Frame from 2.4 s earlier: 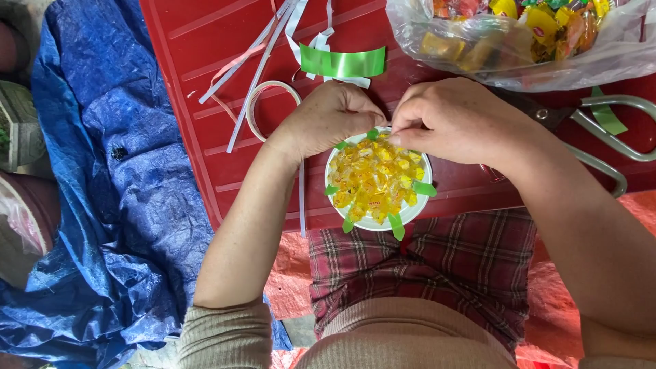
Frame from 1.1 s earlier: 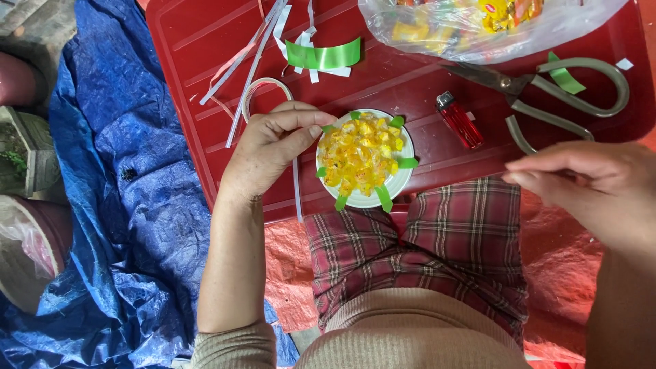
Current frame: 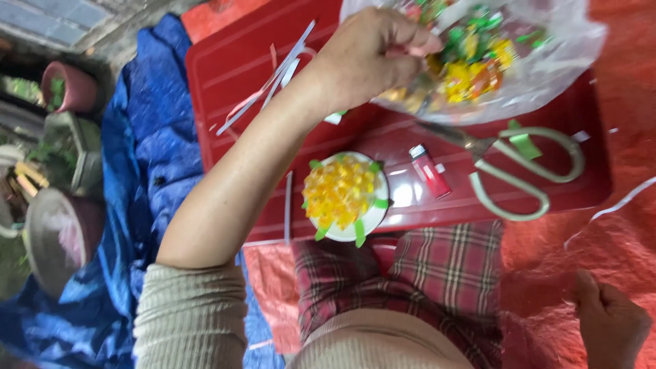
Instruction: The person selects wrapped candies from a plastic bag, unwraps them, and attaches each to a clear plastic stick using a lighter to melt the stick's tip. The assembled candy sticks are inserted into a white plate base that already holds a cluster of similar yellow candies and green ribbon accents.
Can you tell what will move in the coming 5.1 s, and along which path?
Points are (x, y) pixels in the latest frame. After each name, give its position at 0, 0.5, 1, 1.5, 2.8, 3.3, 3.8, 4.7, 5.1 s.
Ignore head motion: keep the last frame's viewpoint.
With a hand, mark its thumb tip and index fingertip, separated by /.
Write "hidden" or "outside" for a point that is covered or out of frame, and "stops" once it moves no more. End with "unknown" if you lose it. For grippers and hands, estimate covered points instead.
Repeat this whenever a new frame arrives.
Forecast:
clear plastic bag of candies: (482, 53) (482, 53) (447, 66) (455, 67) (457, 72) (447, 76) (453, 73) (457, 79) (455, 79)
left hand: (412, 65)/(438, 50) (450, 84)/(478, 57) (406, 62)/(433, 57) (402, 58)/(449, 37) (411, 120)/(427, 88) (376, 168)/(379, 172) (401, 87)/(433, 60) (450, 101)/(464, 91) (395, 169)/(389, 170)
right hand: (583, 272)/(576, 298) outside (491, 126)/(488, 88) (504, 128)/(494, 115) (506, 112)/(502, 93) (430, 115)/(452, 69) (465, 138)/(458, 106) (541, 61)/(547, 47) (476, 125)/(480, 103)

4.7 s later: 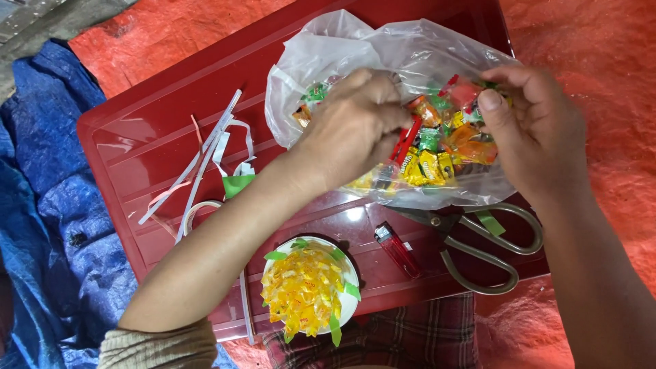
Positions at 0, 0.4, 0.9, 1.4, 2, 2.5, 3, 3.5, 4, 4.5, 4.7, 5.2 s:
clear plastic bag of candies: (405, 118) (402, 116) (408, 114) (405, 114) (410, 108) (400, 101) (406, 101) (397, 105) (392, 107) (387, 117) (384, 105) (382, 102)
left hand: (399, 135)/(412, 127) (352, 208)/(346, 209) (320, 218)/(335, 209) (280, 186)/(303, 127) (270, 134)/(287, 92) (271, 139)/(280, 87) (276, 147)/(296, 91) (297, 108)/(284, 136) (339, 143)/(348, 132) (350, 139)/(358, 137) (338, 125)/(353, 119) (372, 102)/(356, 114)
right hand: (484, 96)/(486, 78) (428, 158)/(430, 138) (396, 175)/(390, 170) (383, 168)/(389, 176) (340, 130)/(338, 122) (350, 126)/(321, 123) (353, 119)/(339, 105) (377, 89)/(373, 75) (432, 102)/(414, 104) (404, 126)/(420, 125) (425, 120)/(427, 118) (434, 165)/(438, 154)

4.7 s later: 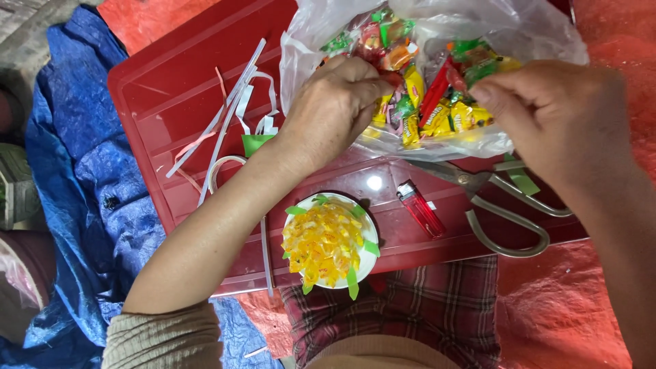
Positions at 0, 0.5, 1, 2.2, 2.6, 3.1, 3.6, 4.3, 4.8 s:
clear plastic bag of candies: (430, 72) (426, 70) (426, 71) (470, 48) (470, 48) (470, 48) (470, 48) (445, 63) (474, 68)
left hand: (378, 93)/(395, 87) (417, 69)/(399, 81) (403, 77)/(424, 64) (429, 97)/(448, 88) (461, 100)/(463, 47) (398, 74)/outside (410, 49)/(434, 12) (476, 86)/(508, 67) (485, 86)/(468, 88)
right hand: (478, 87)/(481, 85) (479, 141)/(484, 129) (479, 139)/(485, 113) (452, 109)/(487, 50) (485, 90)/(484, 71) (528, 89)/(533, 55) (487, 108)/(486, 70) (558, 71)/outside (597, 71)/(640, 5)

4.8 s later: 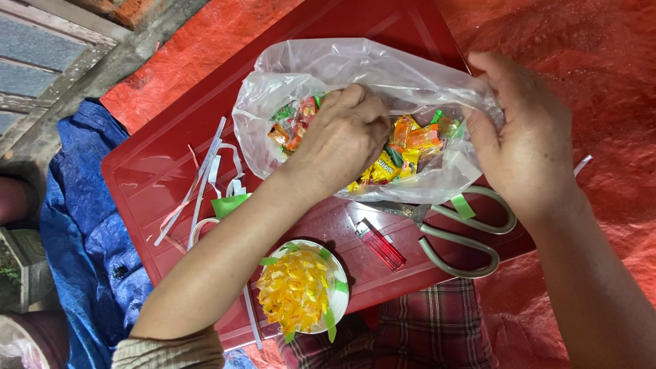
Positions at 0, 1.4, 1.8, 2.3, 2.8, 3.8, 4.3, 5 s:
clear plastic bag of candies: (369, 121) (373, 117) (369, 116) (369, 116) (361, 119) (355, 120) outside outside
yellow wrapped candy: hidden hidden hidden hidden (407, 174) (395, 157) (357, 312) (334, 365)
yellow wrapped candy: hidden hidden (414, 119) (385, 111) (372, 112) stops
left hand: (393, 129)/(381, 133) (354, 123)/(371, 99) (338, 112)/(352, 84) (383, 121)/(395, 99) (394, 173)/(422, 155) (392, 168)/(403, 146) (353, 326)/(356, 306) outside/(328, 355)
right hand: (470, 107)/(477, 59) (393, 142)/(410, 130) (414, 135)/(406, 134) (398, 145)/(411, 115) (424, 200)/(421, 177) (421, 207)/(421, 193) (367, 311)/(371, 296) (347, 368)/outside

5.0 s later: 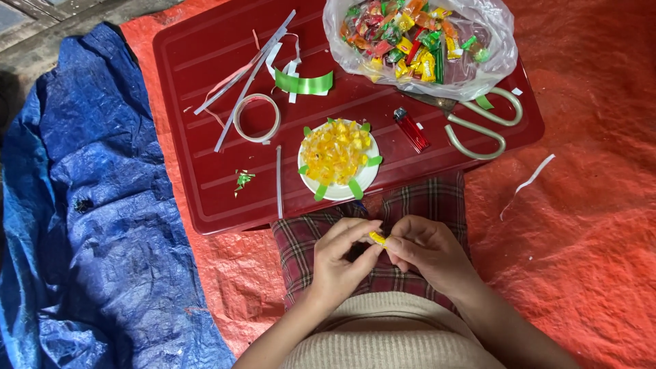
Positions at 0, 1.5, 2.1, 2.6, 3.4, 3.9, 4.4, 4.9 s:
left hand: (381, 244)/(378, 223) (368, 238)/(369, 227) (366, 235)/(363, 227) (369, 235)/(366, 227) (375, 235)/(372, 229) (372, 236)/(369, 230) (362, 230)/(368, 219) (371, 238)/(375, 231)
right hand: (388, 241)/(394, 253) (377, 233)/(372, 225) (372, 229)/(370, 222) (376, 230)/(377, 226) (383, 233)/(378, 227) (378, 234)/(375, 231) stops

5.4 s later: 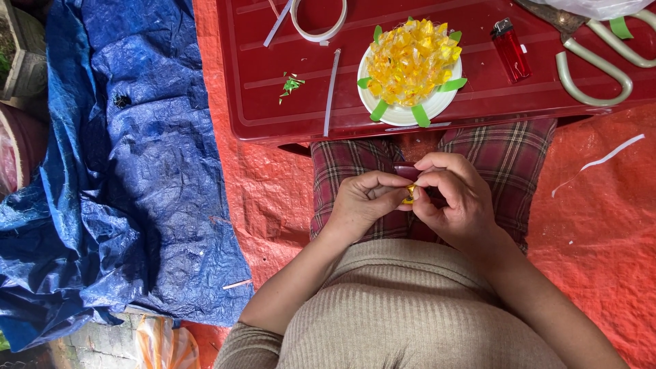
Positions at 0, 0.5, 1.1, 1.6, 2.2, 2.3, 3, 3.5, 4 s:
yellow wrapped candy: (410, 194) (408, 184) (408, 188) (409, 192) (422, 187) (422, 190) (384, 206) (317, 212) (297, 217)
clear plastic stick: (331, 92) (331, 92) (331, 92) (331, 92) (331, 92) (331, 92) (331, 92) (353, 114) (344, 137)
left hand: (408, 195)/(409, 180) (404, 188)/(402, 179) (402, 193)/(404, 184) (404, 192)/(409, 184) (414, 187)/(418, 178) (415, 189)/(417, 176) (389, 203)/(386, 195) (308, 212)/(305, 208) (285, 218)/(284, 212)
right hand: (417, 184)/(419, 184) (419, 182)/(410, 183) (410, 184)/(420, 193) (416, 189)/(414, 192) (433, 181)/(427, 180) (453, 175)/(428, 173) (384, 201)/(386, 197) (352, 151)/(344, 143) (343, 148)/(346, 150)

